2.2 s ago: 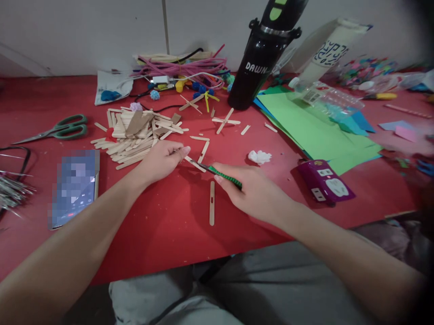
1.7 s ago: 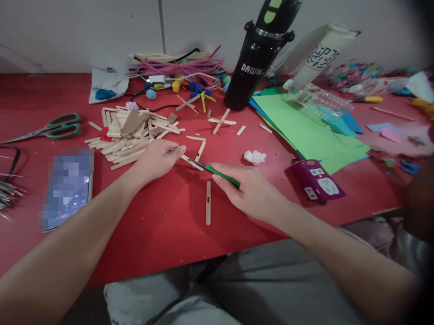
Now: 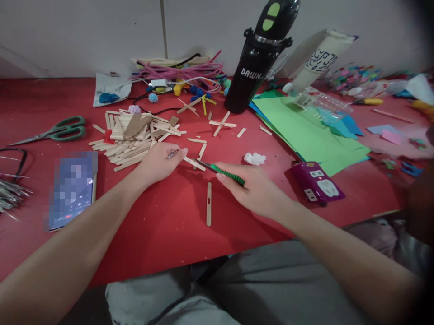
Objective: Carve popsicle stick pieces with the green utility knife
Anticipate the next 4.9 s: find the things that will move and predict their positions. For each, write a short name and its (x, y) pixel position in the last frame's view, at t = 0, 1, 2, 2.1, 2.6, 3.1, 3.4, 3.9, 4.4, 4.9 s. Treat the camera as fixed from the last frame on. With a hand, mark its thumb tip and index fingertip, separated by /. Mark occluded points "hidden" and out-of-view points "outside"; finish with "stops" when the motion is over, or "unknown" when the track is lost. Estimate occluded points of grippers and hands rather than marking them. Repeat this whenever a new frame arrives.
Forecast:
right hand: (221, 175)/(210, 168) (218, 178)/(206, 170) (219, 176)/(211, 179) (219, 176)/(211, 179) (218, 176)/(209, 177) stops

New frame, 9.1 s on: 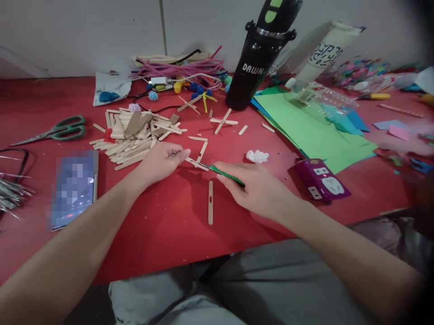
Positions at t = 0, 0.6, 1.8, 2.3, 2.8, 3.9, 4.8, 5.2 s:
green utility knife: (233, 178) (233, 180) (245, 175) (262, 157) (266, 148) (246, 170) (248, 175) (245, 175)
wooden popsicle stick: (195, 163) (196, 164) (194, 160) (192, 171) (192, 173) (197, 173) stops
left hand: (190, 152)/(173, 163) (191, 153)/(172, 164) (187, 149)/(173, 162) (191, 158)/(171, 167) (194, 158)/(178, 166) (195, 157)/(186, 165) stops
right hand: (224, 178)/(212, 169) (228, 180)/(214, 169) (239, 181)/(225, 162) (256, 165)/(257, 158) (246, 152)/(248, 149) (207, 163)/(202, 162) (209, 166)/(202, 163) (206, 167)/(200, 165)

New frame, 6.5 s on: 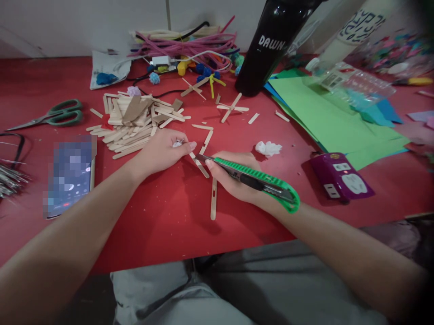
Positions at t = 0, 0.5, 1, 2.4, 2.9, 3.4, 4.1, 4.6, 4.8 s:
green utility knife: (250, 178) (250, 180) (241, 200) (267, 155) (276, 148) (269, 150) (258, 152) (258, 165) (255, 168)
right hand: (209, 163)/(211, 177) (210, 166)/(212, 179) (212, 177)/(204, 171) (228, 147)/(229, 155) (244, 135)/(240, 143) unknown

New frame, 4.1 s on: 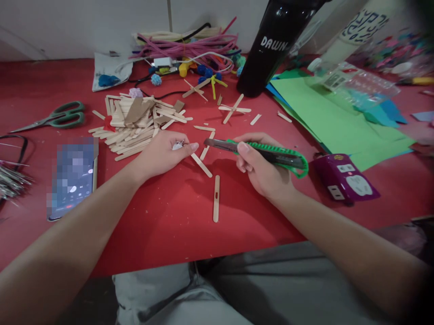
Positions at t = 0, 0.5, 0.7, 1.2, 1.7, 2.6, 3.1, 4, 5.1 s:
green utility knife: (262, 153) (262, 167) (259, 170) (258, 174) (255, 178) (250, 184) (252, 186) (254, 179) (253, 170)
wooden popsicle stick: (201, 164) (200, 164) (201, 164) (201, 164) (201, 165) (200, 165) (201, 166) (199, 152) (205, 147)
left hand: (197, 147)/(186, 157) (197, 146)/(186, 157) (197, 146)/(186, 157) (198, 146)/(186, 157) (198, 146)/(187, 157) (196, 145)/(186, 157) (197, 145)/(186, 158) (195, 138)/(181, 153) (197, 150)/(188, 162)
right hand: (239, 144)/(237, 145) (230, 157)/(230, 155) (227, 160)/(226, 159) (226, 166)/(223, 163) (225, 170)/(221, 168) (224, 174)/(221, 175) (224, 176)/(223, 178) (224, 170)/(222, 168) (224, 160)/(222, 155)

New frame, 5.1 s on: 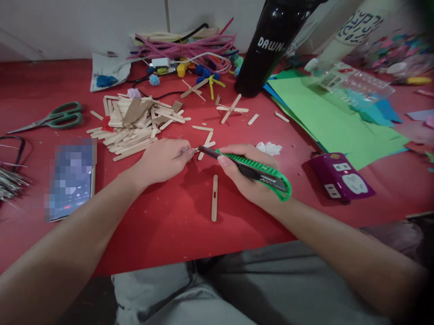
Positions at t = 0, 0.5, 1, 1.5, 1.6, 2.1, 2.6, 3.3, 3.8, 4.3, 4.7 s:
green utility knife: (250, 170) (244, 175) (247, 173) (248, 170) (247, 170) (244, 179) (246, 174) (245, 172) (243, 179) (248, 173) (245, 171)
right hand: (221, 159)/(220, 155) (220, 168)/(220, 165) (221, 163)/(219, 160) (220, 161)/(218, 156) (220, 161)/(218, 157) (219, 171)/(217, 168) (220, 165)/(218, 158) (220, 164)/(218, 159) (219, 170)/(216, 167) (221, 163)/(219, 159) (219, 164)/(217, 158)

